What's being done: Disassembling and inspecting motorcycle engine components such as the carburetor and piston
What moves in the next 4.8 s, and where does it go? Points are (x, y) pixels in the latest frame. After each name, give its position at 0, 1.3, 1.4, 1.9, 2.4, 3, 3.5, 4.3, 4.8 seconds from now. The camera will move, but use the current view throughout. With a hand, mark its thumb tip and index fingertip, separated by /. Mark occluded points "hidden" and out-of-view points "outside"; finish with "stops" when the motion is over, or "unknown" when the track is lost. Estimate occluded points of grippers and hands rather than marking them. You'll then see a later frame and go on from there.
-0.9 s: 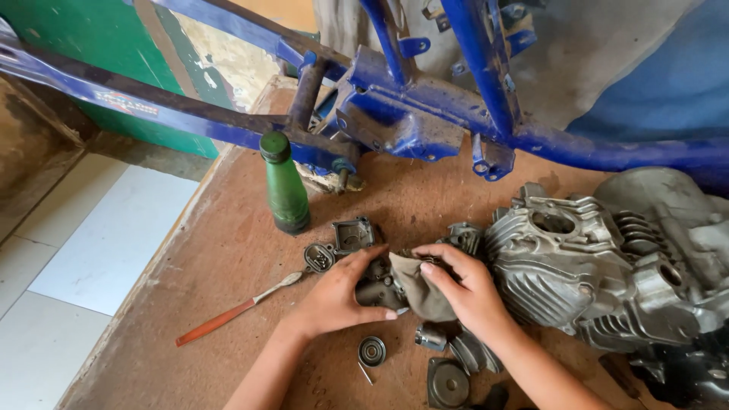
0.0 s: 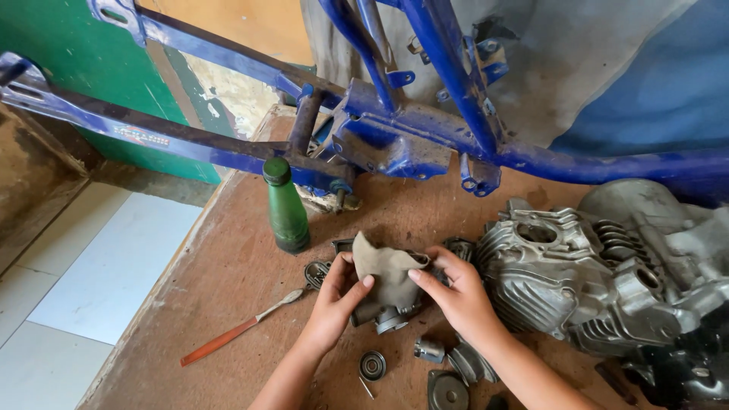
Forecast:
grey-brown cloth: (387, 274) (392, 280) (388, 278) (376, 281) (385, 264) (406, 259) (403, 292) stops
left hand: (369, 281)/(369, 263) (383, 290)/(376, 282) (382, 297)/(380, 274) (368, 285)/(377, 257) (364, 278)/(378, 255) (392, 303)/(374, 246) (399, 338)/(375, 264) (394, 332)/(377, 264) (387, 329)/(375, 265)
right hand: (412, 277)/(411, 266) (411, 284)/(413, 274) (408, 276)/(408, 267) (387, 299)/(370, 280) (393, 309)/(377, 286) (409, 272)/(410, 230) (419, 305)/(406, 281) (427, 287)/(400, 273) (427, 299)/(418, 273)

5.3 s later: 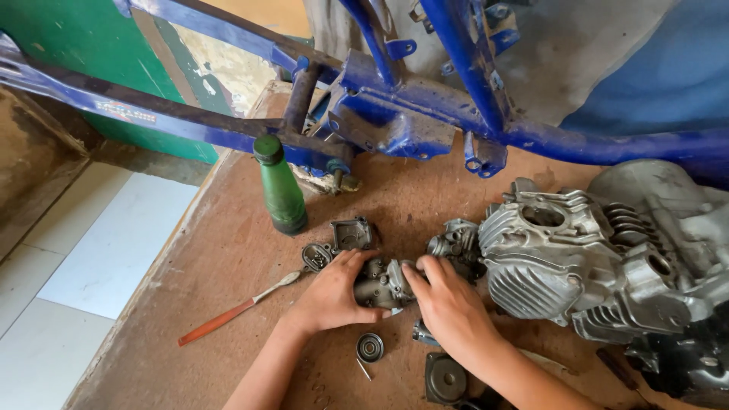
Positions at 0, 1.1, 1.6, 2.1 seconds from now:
right hand: (421, 290)/(406, 263) (425, 293)/(412, 267) (424, 281)/(403, 259) (424, 274)/(404, 257)

